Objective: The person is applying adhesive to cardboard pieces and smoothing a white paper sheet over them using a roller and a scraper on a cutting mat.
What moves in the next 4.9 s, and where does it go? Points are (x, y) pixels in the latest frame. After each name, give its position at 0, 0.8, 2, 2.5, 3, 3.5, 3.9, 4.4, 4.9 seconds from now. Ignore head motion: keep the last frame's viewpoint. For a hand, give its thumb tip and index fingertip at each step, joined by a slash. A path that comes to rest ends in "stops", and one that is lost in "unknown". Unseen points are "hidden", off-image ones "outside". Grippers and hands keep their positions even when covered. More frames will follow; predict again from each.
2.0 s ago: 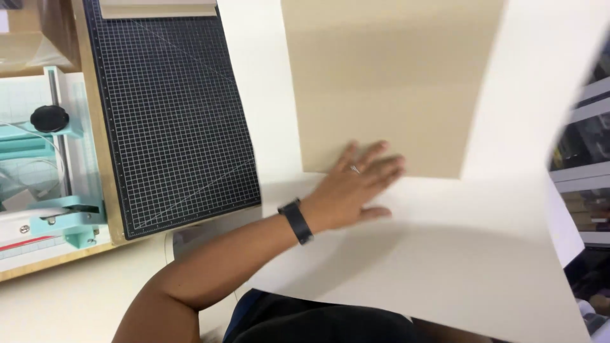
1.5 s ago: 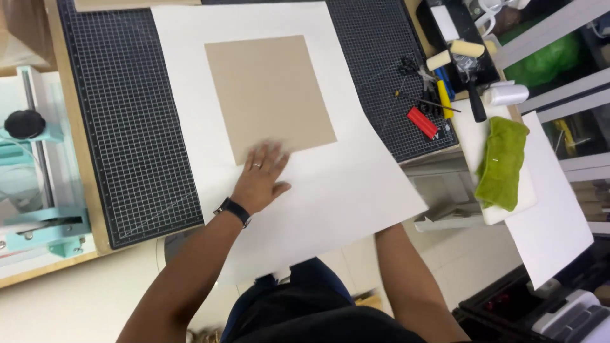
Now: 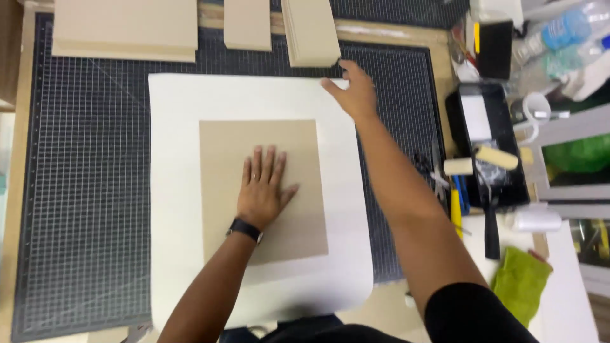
cardboard strip: hidden (323, 19) (252, 179) (255, 170) (277, 185) (275, 180) (274, 181) (259, 176) (255, 181)
cardboard strip: hidden (322, 19) (249, 181) (250, 174) (282, 171) (273, 184) (272, 185) (327, 180) (298, 178)
right hand: (323, 81)/(340, 62) (313, 48)/(354, 14) (244, 250)/(279, 203) (235, 245)/(273, 202) (301, 219)/(315, 204) (296, 224)/(299, 213) (291, 224)/(300, 214) (349, 219)/(356, 210) (319, 219)/(328, 205)

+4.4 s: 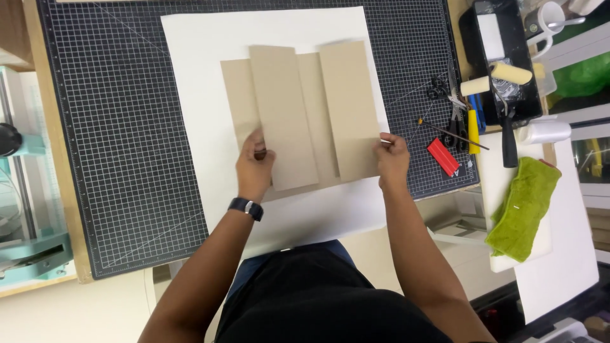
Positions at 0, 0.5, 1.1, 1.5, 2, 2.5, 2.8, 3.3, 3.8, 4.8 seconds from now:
cardboard strip: (283, 116) (279, 123) (272, 118) (271, 121) stops
cardboard strip: (352, 111) (324, 112) (315, 109) stops
paint roller with black handle: (507, 110) (507, 110) (507, 110) (507, 110) (507, 110) (529, 102) (535, 77) (545, 76) (556, 97) (549, 89)
left hand: (271, 153)/(260, 131) (267, 161)/(257, 139) (262, 158)/(252, 135) (264, 162)/(252, 140) (268, 165)/(255, 142) (300, 150)/(298, 134) (296, 153)/(292, 136) (296, 154)/(289, 135) (298, 157)/(289, 136) (303, 155)/(294, 136)
right hand: (377, 145)/(382, 137) (349, 148)/(355, 135) (341, 143)/(347, 131) (339, 144)/(344, 131) (458, 125)/(471, 114) (534, 139)/(541, 124) (549, 108)/(553, 92) (585, 96)/(578, 82) (591, 109)/(580, 101) (595, 100)/(586, 92)

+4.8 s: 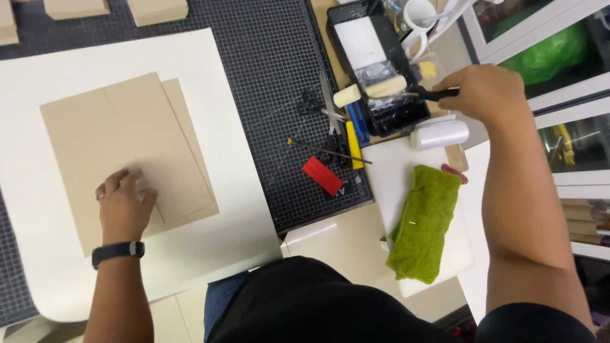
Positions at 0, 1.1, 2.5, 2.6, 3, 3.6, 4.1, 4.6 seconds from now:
paint roller with black handle: (405, 92) (103, 157) (74, 194) (75, 210) (56, 175) (31, 142) (35, 152) (63, 222)
left hand: (149, 193)/(139, 173) (173, 221)/(167, 196) (179, 249)/(167, 212) (177, 249)/(166, 213) (180, 248)/(168, 214) (178, 245)/(166, 211) (181, 246)/(168, 211) (172, 243)/(166, 213)
right hand: (443, 102)/(438, 93) (141, 202)/(135, 179) (85, 249)/(100, 220) (87, 260)/(104, 233) (74, 219)/(80, 194) (48, 186)/(51, 162) (48, 193)/(53, 170) (68, 272)/(92, 247)

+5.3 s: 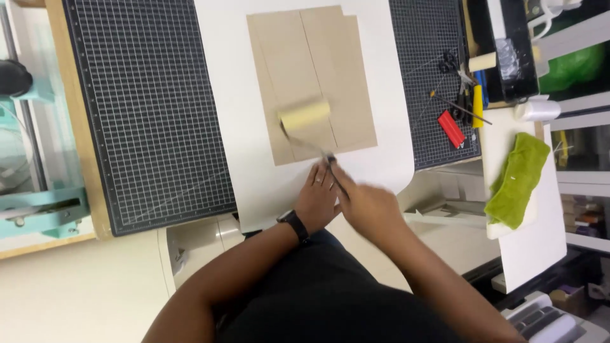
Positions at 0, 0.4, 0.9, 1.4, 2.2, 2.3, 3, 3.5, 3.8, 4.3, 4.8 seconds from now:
paint roller with black handle: (316, 145) (324, 167) (282, 45) (361, 149) (359, 122) (344, 81) (342, 63) (373, 110) (351, 42) (356, 51) (350, 33)
right hand: (338, 191)/(334, 170) (353, 215)/(347, 190) (301, 86)/(294, 64) (397, 198)/(391, 175) (388, 161)/(381, 142) (368, 121)/(361, 100) (361, 108)/(354, 83) (401, 152)/(391, 132) (370, 85)/(363, 63) (380, 90)/(372, 69) (370, 74)/(364, 52)

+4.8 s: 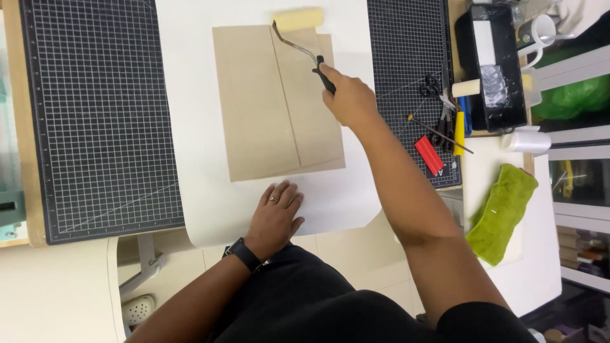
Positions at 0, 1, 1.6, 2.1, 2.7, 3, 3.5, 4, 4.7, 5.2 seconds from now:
paint roller with black handle: (306, 50) (335, 179) (340, 190) (324, 131) (337, 186) (291, 130) (307, 189) (269, 78) (256, 123) (260, 153)
left hand: (301, 219)/(301, 197) (300, 211)/(299, 196) (297, 207)/(299, 196) (297, 207)/(298, 197) (260, 183)/(242, 147) (258, 185)/(243, 153) (254, 183)/(242, 155) (255, 178)/(239, 151) (249, 188)/(234, 150) (249, 188)/(234, 152)
right hand: (328, 93)/(323, 69) (360, 231)/(355, 205) (369, 243)/(362, 215) (343, 178)/(337, 152) (368, 242)/(361, 214) (312, 178)/(307, 152) (330, 244)/(326, 216) (290, 124)/(281, 92) (273, 170)/(271, 142) (278, 203)/(279, 175)

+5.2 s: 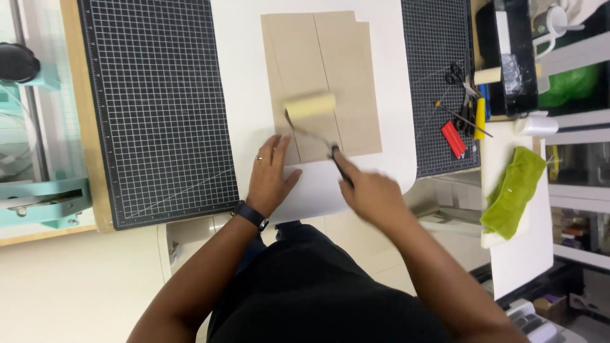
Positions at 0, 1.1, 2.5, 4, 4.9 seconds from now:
paint roller with black handle: (321, 135) (334, 183) (362, 129) (365, 128) (387, 127)
left hand: (298, 170)/(288, 136) (294, 176)/(286, 142) (280, 157)/(279, 132) stops
right hand: (342, 182)/(337, 157) (363, 233)/(355, 205) (417, 119)/(399, 117) (420, 122)/(402, 120) (442, 119)/(423, 116)

